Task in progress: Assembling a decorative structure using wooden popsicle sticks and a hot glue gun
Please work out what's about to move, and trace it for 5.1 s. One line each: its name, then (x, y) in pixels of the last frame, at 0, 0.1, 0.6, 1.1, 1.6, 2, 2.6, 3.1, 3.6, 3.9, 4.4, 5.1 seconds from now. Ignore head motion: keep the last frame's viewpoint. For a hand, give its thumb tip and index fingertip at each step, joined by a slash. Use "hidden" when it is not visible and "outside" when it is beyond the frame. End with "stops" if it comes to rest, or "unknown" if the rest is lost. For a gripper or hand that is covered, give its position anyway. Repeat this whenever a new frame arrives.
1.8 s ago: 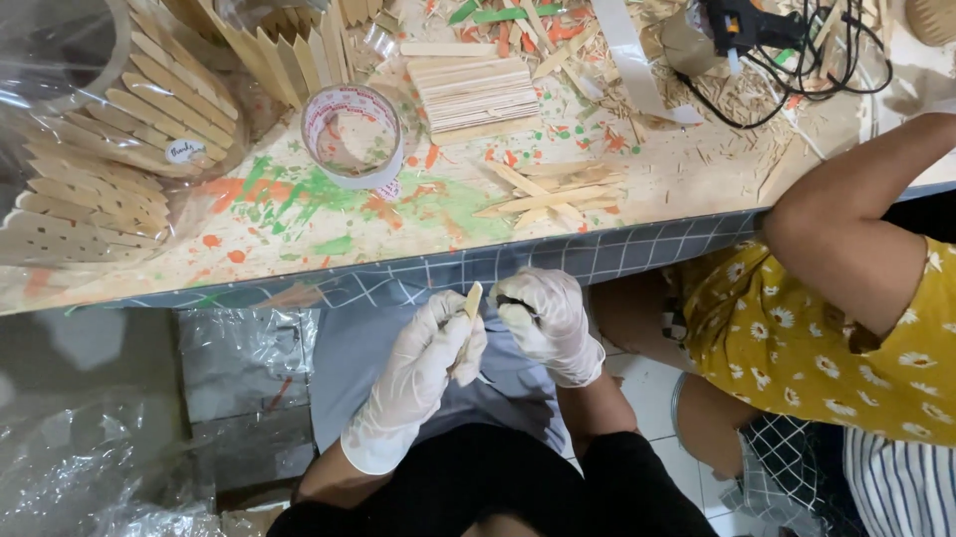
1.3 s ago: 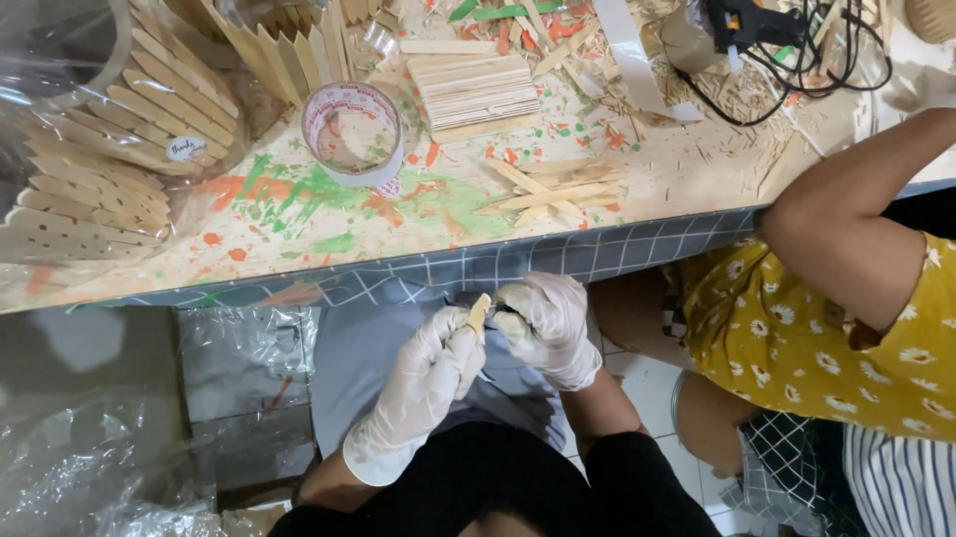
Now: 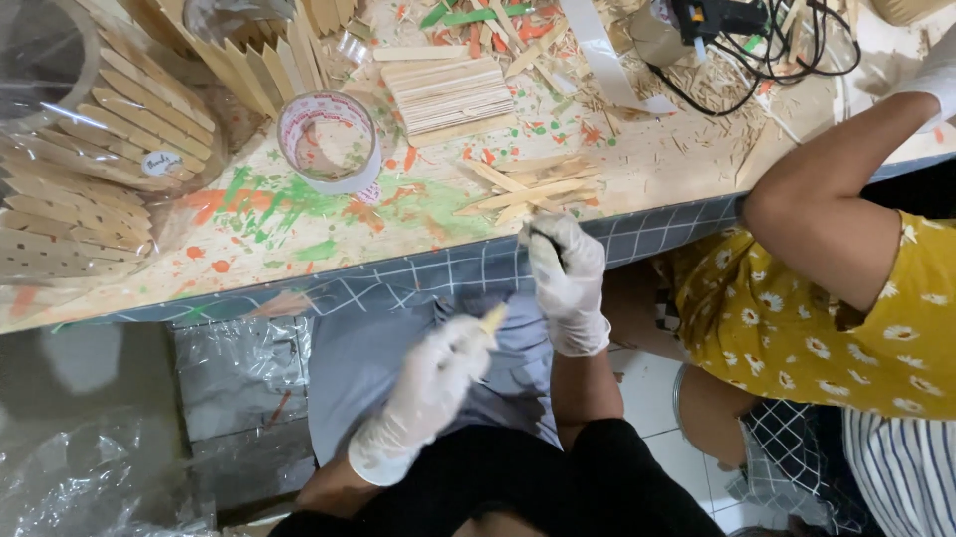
pointed wooden popsicle stick: (485, 328) (473, 318) (500, 332) (471, 317) (475, 315) (482, 314) (475, 313) (559, 237) (535, 173) stops
black and yellow utility knife: (545, 239) (543, 275) (531, 283) (529, 307) (524, 310) (548, 274) (537, 291) (635, 245) (629, 169) (630, 154) (647, 169) (647, 169)
white tape ring: (330, 142) (330, 142) (330, 142) (330, 142) (330, 142) (330, 142) (330, 142) (330, 142) (330, 142) (319, 119) (406, 197) (443, 252)
left hand: (478, 349)/(491, 349) (467, 331)/(481, 339) (491, 355)/(503, 351) (471, 319)/(486, 341) (482, 327)/(489, 309) (490, 325)/(491, 310) (489, 316)/(488, 318) (488, 269)/(475, 255) (444, 177)/(429, 149) (369, 151)/(335, 153) (395, 214)/(382, 228) (450, 285)/(430, 290)
right hand: (535, 241)/(528, 227) (532, 278)/(519, 270) (509, 269)/(508, 269) (511, 303)/(509, 296) (500, 308)/(501, 293) (523, 249)/(520, 254) (522, 291)/(514, 287) (615, 218)/(613, 220) (619, 156)/(654, 128) (628, 141)/(635, 106) (596, 202)/(597, 192) (443, 304)/(457, 301)

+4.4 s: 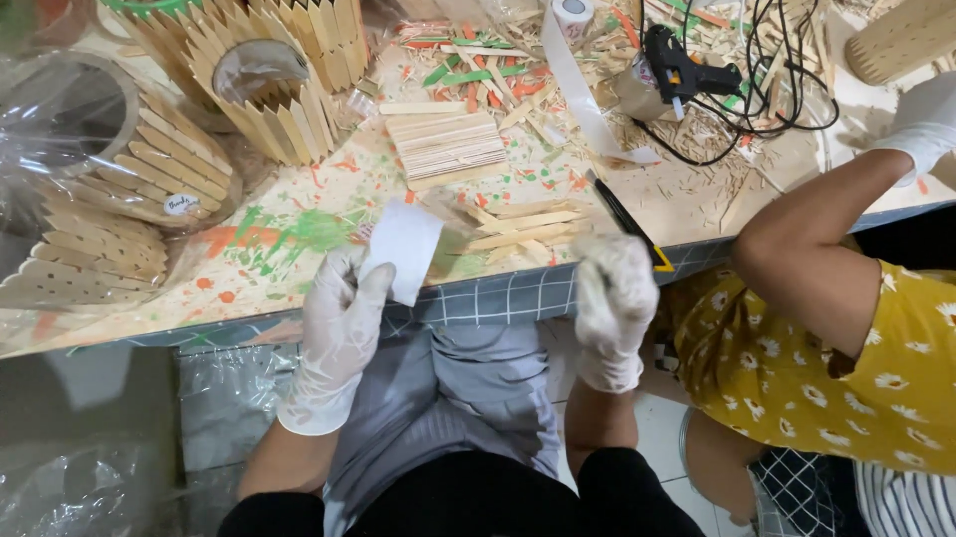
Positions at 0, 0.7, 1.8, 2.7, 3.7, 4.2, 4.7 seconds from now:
pointed wooden popsicle stick: (526, 234) (526, 234) (526, 234) (526, 250) (589, 215) (587, 182) (600, 138)
white tape ring: (400, 252) (431, 306) (437, 241) (467, 202) stops
black hot glue gun: (684, 72) (684, 72) (684, 72) (684, 72) (689, 51) (755, 39) (680, 148)
left hand: (387, 271)/(375, 283) (436, 339)/(417, 343) (400, 199)/(414, 218) (535, 277)/(523, 265) (565, 250)/(572, 232) (572, 222)/(579, 204) (606, 182)/(595, 180)
right hand: (572, 260)/(572, 252) (428, 357)/(442, 354) (544, 225)/(539, 216) (542, 292)/(556, 279) (698, 75)/(714, 19) (741, 57)/(768, 12) (671, 150)/(667, 123)

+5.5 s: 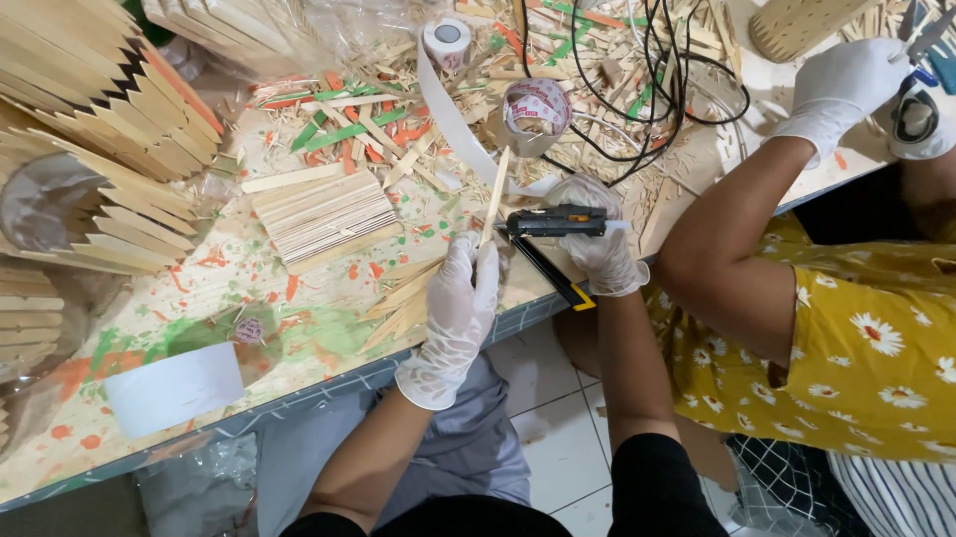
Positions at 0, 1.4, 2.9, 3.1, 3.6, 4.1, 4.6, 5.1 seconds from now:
pointed wooden popsicle stick: (493, 204) (495, 221) (443, 425) (372, 421) (322, 400) (338, 393) (334, 392) (328, 395)
white tape ring: (175, 388) (175, 388) (127, 447) (174, 438) (274, 418) (277, 428) stops
black hot glue gun: (559, 222) (592, 104) (479, 174) stops
left hand: (498, 248)/(490, 235) (482, 269)/(485, 272) (105, 483)/(38, 454) (192, 454)/(132, 437) (276, 445)/(223, 416) (283, 454)/(242, 423) stops
right hand: (542, 227)/(552, 218) (590, 108)/(608, 100) (417, 374)/(422, 350) (351, 356)/(348, 339) (279, 335)/(276, 324) (301, 340)/(298, 325) (299, 337)/(294, 327) (296, 341)/(290, 330)

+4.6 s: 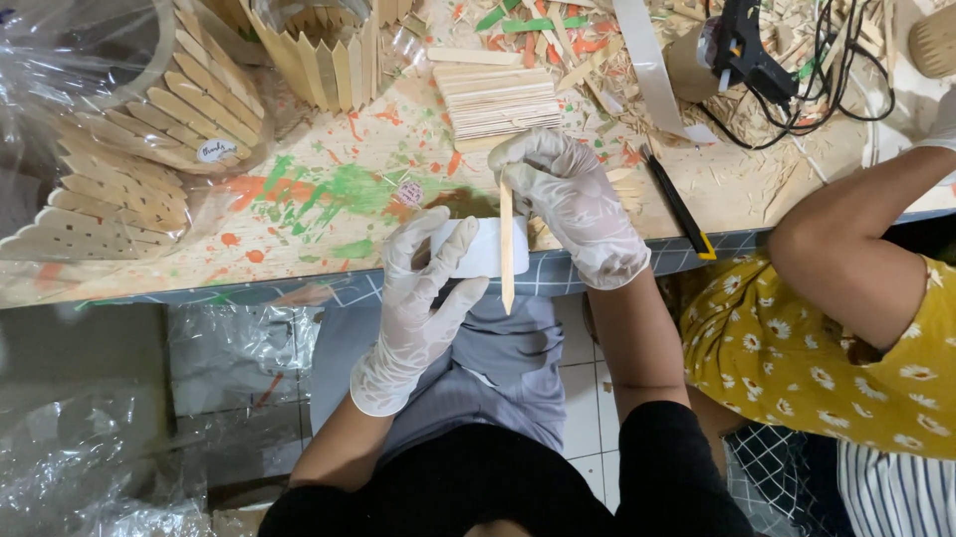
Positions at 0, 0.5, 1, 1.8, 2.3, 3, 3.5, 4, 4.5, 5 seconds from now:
pointed wooden popsicle stick: (506, 243) (503, 244) (503, 242) (503, 241) (480, 230) (480, 228) (481, 230) (481, 233) (468, 235) (476, 233)
white tape ring: (481, 248) (481, 247) (481, 247) (481, 245) (467, 238) (468, 238) (469, 238) (467, 237) stops
left hand: (488, 271)/(473, 224) (486, 272)/(472, 225) (488, 271)/(474, 224) (488, 270)/(474, 226) (466, 273)/(444, 217) (470, 271)/(445, 219) (472, 270)/(446, 216) (471, 271)/(446, 215) (460, 258)/(436, 209) (459, 258)/(438, 209)
right hand: (502, 177)/(501, 164) (501, 178)/(501, 165) (499, 174)/(496, 161) (494, 172)/(493, 155) (488, 305)/(470, 161) (476, 316)/(462, 157) (475, 320)/(465, 162) (479, 321)/(466, 167) (559, 182)/(564, 131) (624, 244)/(619, 157)

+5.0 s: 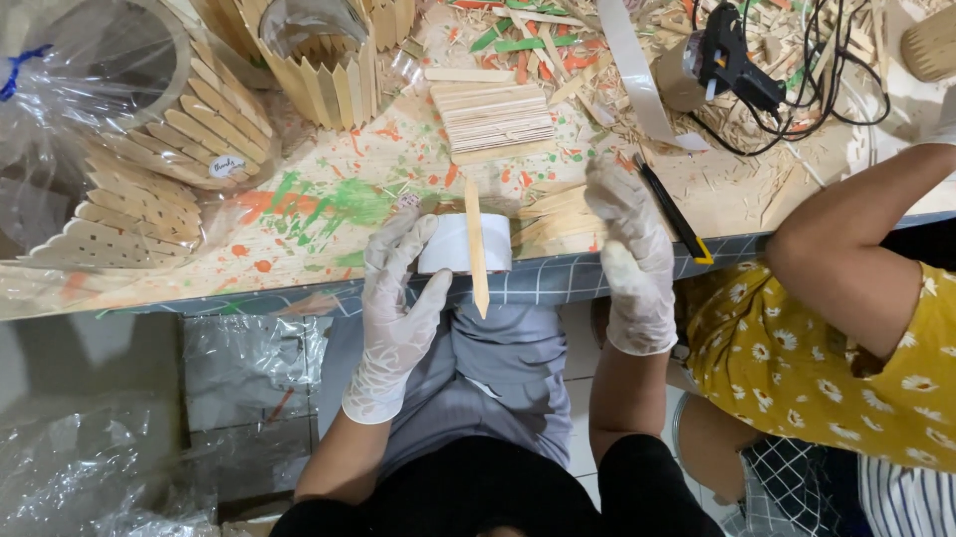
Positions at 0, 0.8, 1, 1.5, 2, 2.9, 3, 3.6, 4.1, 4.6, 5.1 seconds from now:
pointed wooden popsicle stick: (475, 246) (499, 244) (431, 246) (348, 159) (348, 159) (355, 135) stops
white tape ring: (465, 243) (475, 244) (442, 245) (359, 158) (362, 158) (370, 136) stops
black hot glue gun: (733, 63) (733, 63) (733, 63) (733, 63) (733, 63) (733, 63) (733, 63) (763, 34) (795, 57) (834, 14) (747, 52)
pointed wooden popsicle stick: hidden hidden hidden hidden (558, 205) (611, 217) (613, 189) (641, 94) (712, 49) (657, 58) (646, 58)
brown tape roll: (681, 76) (681, 76) (681, 76) (681, 76) (681, 76) (681, 76) (681, 76) (681, 76) (681, 76) (709, 63) (677, 141)
left hand: (454, 267)/(432, 221) (447, 261)/(441, 238) (411, 262)/(393, 241) (335, 180)/(305, 154) (341, 184)/(303, 154) (573, 257)/(580, 263) (574, 236)/(577, 240) (624, 150)/(628, 170) (667, 101)/(668, 105) (624, 109)/(629, 119) (617, 108)/(619, 123)
right hand: (608, 250)/(602, 169) (568, 196)/(571, 181) (574, 200)/(575, 176) (564, 217)/(568, 194) (566, 216)/(569, 196) (716, 186)/(751, 152) (794, 139)/(827, 75) (753, 56)/(797, 15) (777, 78)/(799, 48) (784, 31)/outside (735, 107)/(765, 37)

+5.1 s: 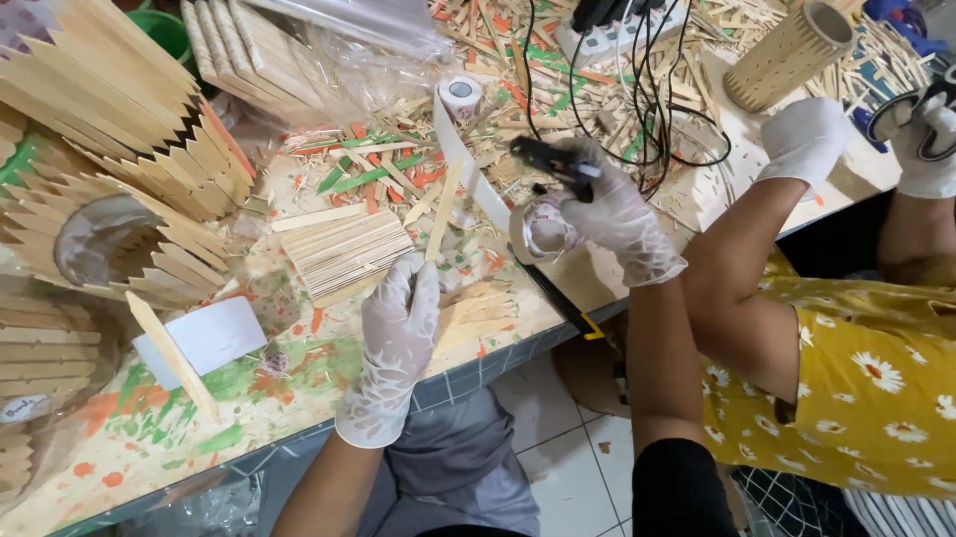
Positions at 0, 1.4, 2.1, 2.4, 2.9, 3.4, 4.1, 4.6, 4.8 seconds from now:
black hot glue gun: (556, 164) (564, 243) (574, 235) (575, 234) (564, 238) (565, 222) (536, 229) stops
pointed wooden popsicle stick: (442, 215) (505, 204) (512, 213) (513, 217) (494, 230) (458, 266) (443, 355) (250, 445) (176, 402)
left hand: (428, 266)/(438, 276) (494, 259)/(501, 279) (495, 266)/(501, 278) (496, 271)/(500, 275) (481, 286)/(483, 286) (446, 320)/(456, 327) (407, 426)/(429, 428) (231, 531)/(279, 488) (125, 518)/(106, 497)
right hand: (564, 210)/(564, 150) (560, 256)/(554, 231) (572, 243)/(571, 228) (571, 246)/(585, 210) (553, 251)/(563, 227) (561, 262)/(577, 195) (494, 324)/(482, 277) (260, 367)/(264, 354) (159, 329)/(154, 324)

